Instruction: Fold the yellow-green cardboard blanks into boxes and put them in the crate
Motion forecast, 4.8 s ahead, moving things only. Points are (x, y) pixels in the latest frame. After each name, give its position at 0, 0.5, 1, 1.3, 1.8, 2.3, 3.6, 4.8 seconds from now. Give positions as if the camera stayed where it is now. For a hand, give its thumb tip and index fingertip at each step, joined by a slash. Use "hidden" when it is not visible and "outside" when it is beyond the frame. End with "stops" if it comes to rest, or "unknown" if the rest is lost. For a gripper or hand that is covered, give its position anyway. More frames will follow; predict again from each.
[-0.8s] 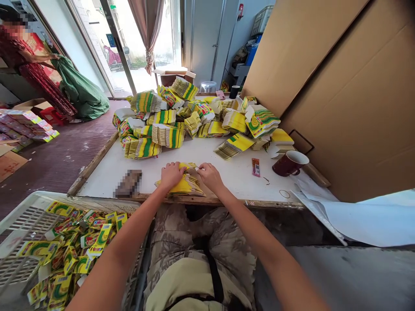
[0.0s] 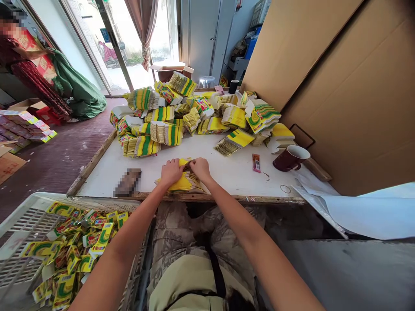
right hand: (190, 162)/(191, 166) (192, 166)/(191, 169) (194, 176)/(193, 180) (198, 166)/(195, 166) (195, 166)/(194, 165) (183, 165)/(182, 168) (195, 165)/(195, 165) (190, 167)/(192, 169)

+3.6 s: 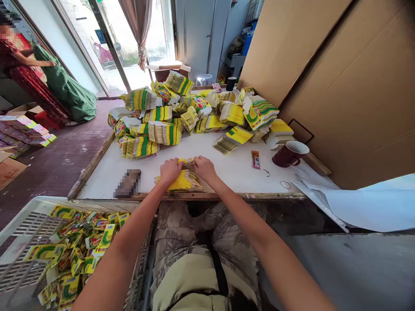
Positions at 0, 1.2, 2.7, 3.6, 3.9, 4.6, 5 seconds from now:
right hand: (195, 164)/(194, 164) (189, 166)/(192, 168) (183, 160)/(185, 158) (196, 167)/(193, 167) (198, 164)/(195, 165) (197, 166)/(195, 167) (194, 162)/(194, 163)

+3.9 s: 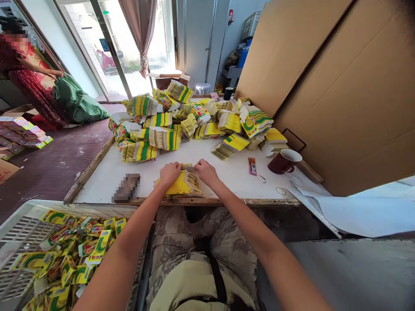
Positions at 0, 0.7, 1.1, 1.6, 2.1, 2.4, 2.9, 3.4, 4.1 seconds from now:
right hand: (197, 169)/(194, 170) (196, 171)/(194, 172) (193, 168)/(193, 168) (189, 165)/(192, 166) (182, 168)/(186, 168) (193, 173)/(191, 176) (196, 169)/(192, 169) (191, 166)/(191, 164) unknown

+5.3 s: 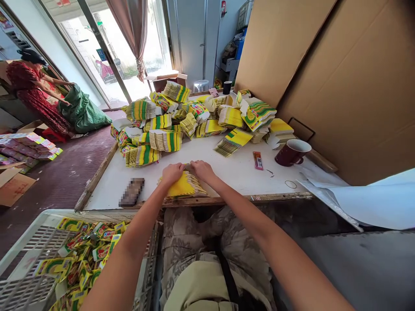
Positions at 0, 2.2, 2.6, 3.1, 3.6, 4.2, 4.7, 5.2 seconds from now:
left hand: (183, 165)/(182, 170) (156, 173)/(166, 168) (157, 173)/(167, 168) (160, 172)/(168, 167) (161, 170)/(168, 166) (178, 196)/(170, 172) (170, 176)/(172, 184) (161, 172)/(165, 179)
right hand: (194, 168)/(191, 167) (200, 168)/(193, 168) (193, 176)/(193, 168) (196, 207)/(198, 171) (194, 205)/(197, 170) (197, 193)/(200, 171) (194, 170)/(195, 171) (195, 161)/(199, 154)

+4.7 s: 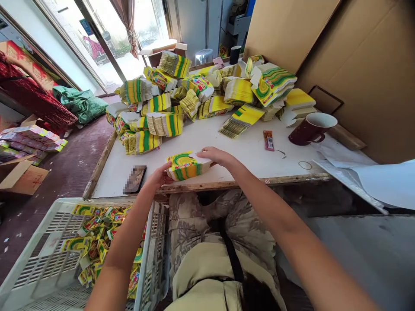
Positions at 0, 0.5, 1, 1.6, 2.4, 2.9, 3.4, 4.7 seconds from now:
yellow-green cardboard box blank: hidden hidden (181, 158) (181, 156) (184, 154) (192, 172) (177, 185) (183, 186)
left hand: (172, 160)/(174, 169) (162, 157)/(166, 164) (163, 169)/(166, 169) (166, 171)/(167, 172) (163, 170)/(166, 172) (152, 174)/(161, 173) unknown
right hand: (196, 154)/(198, 154) (197, 143)/(201, 136) (194, 165)/(190, 155) (194, 166)/(189, 155) (197, 165)/(199, 154) (204, 180)/(206, 170) (187, 194)/(191, 190) (193, 199)/(194, 189)

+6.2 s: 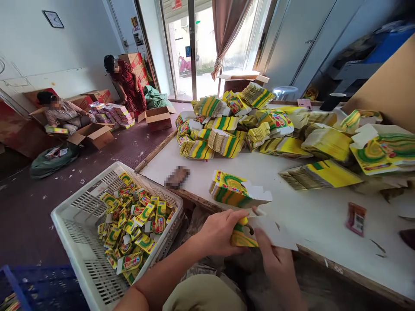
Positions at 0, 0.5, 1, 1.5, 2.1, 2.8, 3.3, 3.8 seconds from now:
yellow-green cardboard box blank: (252, 232) (248, 237) (240, 221) (237, 218) (174, 194) hidden hidden hidden
yellow-green cardboard box blank: hidden hidden hidden (236, 181) (235, 180) (202, 197) (223, 199) (231, 210)
left hand: (250, 256)/(248, 214) (243, 256)/(247, 225) (235, 234)/(234, 211) (233, 227)/(235, 207) (181, 204)/(173, 188) (201, 192)/(212, 189) (211, 199)/(219, 195) (233, 231)/(224, 192)
right hand: (255, 228)/(257, 212) (250, 230)/(240, 212) (247, 232)/(248, 213) (237, 227)/(242, 214) (236, 197)/(241, 182) (210, 223)/(215, 208) (224, 216)/(229, 214) (243, 221)/(232, 220)

